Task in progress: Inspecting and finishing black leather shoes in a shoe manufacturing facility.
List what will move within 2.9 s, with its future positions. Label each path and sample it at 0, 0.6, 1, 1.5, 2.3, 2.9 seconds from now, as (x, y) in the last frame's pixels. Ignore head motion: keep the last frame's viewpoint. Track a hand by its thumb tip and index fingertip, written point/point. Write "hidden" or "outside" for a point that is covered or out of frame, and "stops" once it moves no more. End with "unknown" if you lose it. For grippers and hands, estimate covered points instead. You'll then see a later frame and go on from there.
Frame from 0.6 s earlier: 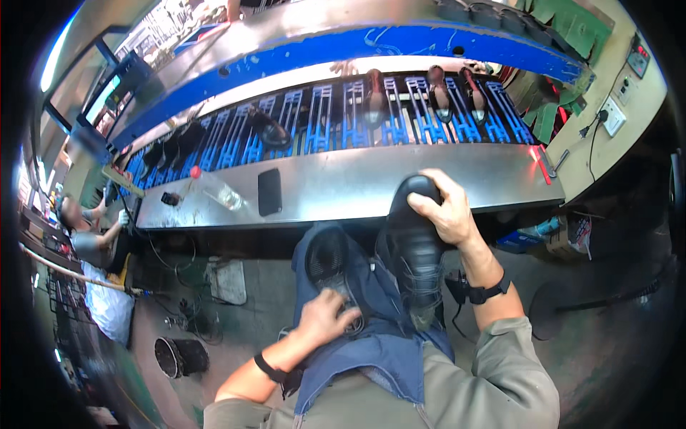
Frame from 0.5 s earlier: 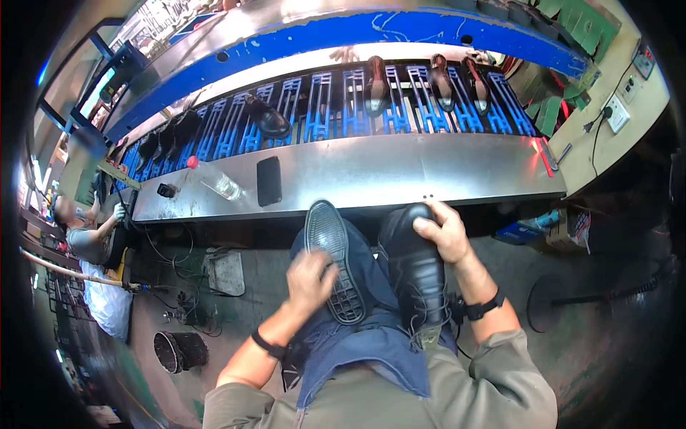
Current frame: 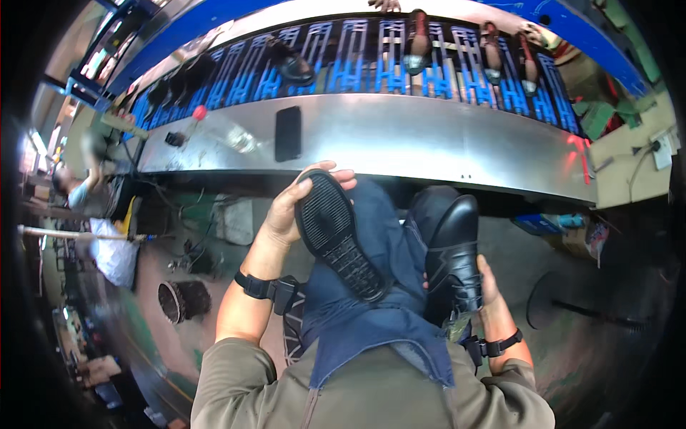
black leather lace-up shoe: (452, 261) (405, 280) (405, 277) (404, 284) (372, 239) (383, 249)
black rubber shoe sole: (338, 236) (364, 238) (377, 230) (386, 240) (391, 195) (400, 196)
left hand: (304, 172)/(335, 166) (339, 203)/(393, 212) (352, 216)/(403, 220) (361, 235)/(411, 231) (354, 230)/(368, 189) (366, 219)/(381, 202)
right hand: (477, 253)/(443, 259) (434, 278)/(392, 260) (434, 276)/(392, 261) (436, 276)/(395, 266) (401, 274)/(409, 258) (414, 281)/(417, 250)

